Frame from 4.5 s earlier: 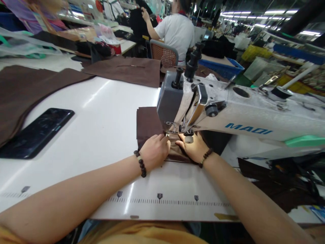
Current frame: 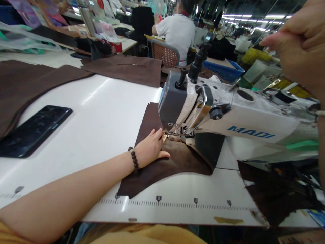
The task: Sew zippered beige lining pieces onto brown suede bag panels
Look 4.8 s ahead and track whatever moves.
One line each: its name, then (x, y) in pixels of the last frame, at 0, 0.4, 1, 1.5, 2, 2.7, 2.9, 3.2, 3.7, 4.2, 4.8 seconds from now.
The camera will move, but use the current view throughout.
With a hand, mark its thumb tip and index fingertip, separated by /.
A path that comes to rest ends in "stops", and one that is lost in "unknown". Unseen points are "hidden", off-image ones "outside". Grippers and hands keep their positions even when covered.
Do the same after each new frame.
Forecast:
brown suede panel with zipper and lining: (174, 153) (172, 153) (168, 154) (169, 155) (168, 154) (169, 152) (169, 152) (169, 151) (172, 151) (174, 174) (172, 172)
left hand: (170, 156)/(165, 137) (169, 157)/(165, 137) (171, 156)/(166, 138) (168, 157)/(165, 143) (170, 160)/(165, 141) (168, 158)/(164, 140) (168, 157)/(165, 139) (168, 156)/(165, 138) (165, 151)/(165, 138) (163, 157)/(164, 148) (166, 161)/(168, 146)

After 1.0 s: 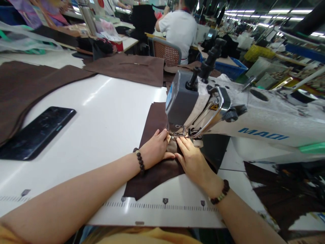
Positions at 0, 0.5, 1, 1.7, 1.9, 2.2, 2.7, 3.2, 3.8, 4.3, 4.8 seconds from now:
brown suede panel with zipper and lining: (174, 155) (175, 156) (174, 155) (174, 153) (174, 153) (174, 152) (177, 152) (180, 175) (177, 173) (181, 190) (177, 218)
left hand: (176, 157)/(171, 138) (173, 158)/(170, 143) (175, 161)/(170, 141) (173, 159)/(169, 140) (174, 158)/(169, 140) (174, 157)/(170, 139) (171, 152)/(170, 138) (169, 158)/(169, 149) (171, 162)/(173, 147) (159, 230)/(178, 185) outside
right hand: (177, 153)/(175, 139) (177, 149)/(175, 139) (175, 151)/(175, 138) (174, 150)/(175, 138) (173, 149)/(174, 138) (173, 148)/(174, 138) (188, 147)/(190, 144) (182, 158)/(175, 145) (184, 157)/(175, 146) (192, 158)/(182, 151) (183, 168)/(170, 167)

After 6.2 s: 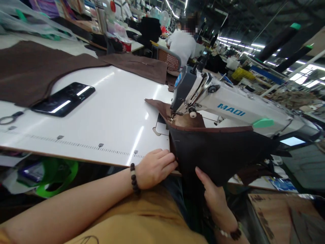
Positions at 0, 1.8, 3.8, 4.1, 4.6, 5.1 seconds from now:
brown suede panel with zipper and lining: (201, 150) (205, 151) (180, 152) (169, 164) (171, 161) (172, 157)
left hand: (177, 167)/(176, 166) (180, 164)/(175, 167) (158, 153)/(151, 160) (161, 151)/(162, 149) (163, 172)/(169, 149) (168, 174)/(169, 151)

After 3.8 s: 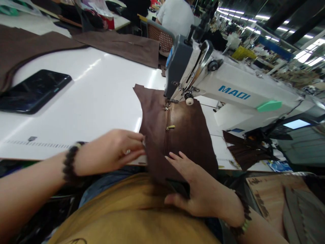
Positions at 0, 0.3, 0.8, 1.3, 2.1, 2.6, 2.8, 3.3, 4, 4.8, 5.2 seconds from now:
brown suede panel with zipper and lining: (175, 146) (164, 160) (167, 154) (168, 150) (168, 144) (168, 143) (168, 143) (168, 140) (168, 139) (167, 136) (166, 133)
left hand: (149, 150)/(142, 157) (153, 147)/(155, 144) (159, 166)/(165, 141) (165, 168)/(165, 144) (166, 169)/(166, 140) (166, 167)/(167, 139) (166, 165)/(167, 138) (166, 159)/(166, 134) (166, 156)/(166, 131) (165, 142)/(166, 121) (165, 137)/(167, 117)
right hand: (164, 202)/(164, 165) (178, 216)/(163, 167) (168, 178)/(163, 168) (175, 157)/(168, 146) (171, 141)/(167, 130) (171, 139)/(168, 129) (171, 138)/(168, 128) (171, 134)/(167, 124) (171, 131)/(168, 122) (169, 121)/(168, 112) (169, 116)/(168, 109)

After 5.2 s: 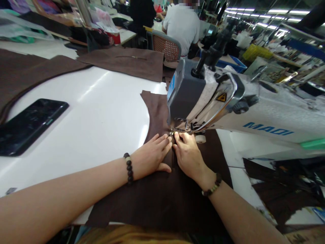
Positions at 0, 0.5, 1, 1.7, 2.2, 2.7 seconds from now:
brown suede panel with zipper and lining: (172, 168) (172, 166) (173, 166) (173, 159) (174, 149) (174, 150)
left hand: (170, 172)/(173, 144) (170, 170)/(172, 143) (169, 179)/(173, 158) (169, 171)/(172, 152) (170, 160)/(173, 143) (172, 171)/(174, 149)
right hand: (175, 145)/(174, 134) (176, 151)/(177, 136) (179, 158)/(174, 143) (178, 153)/(175, 138) (177, 144)/(174, 134) (177, 142)/(174, 135)

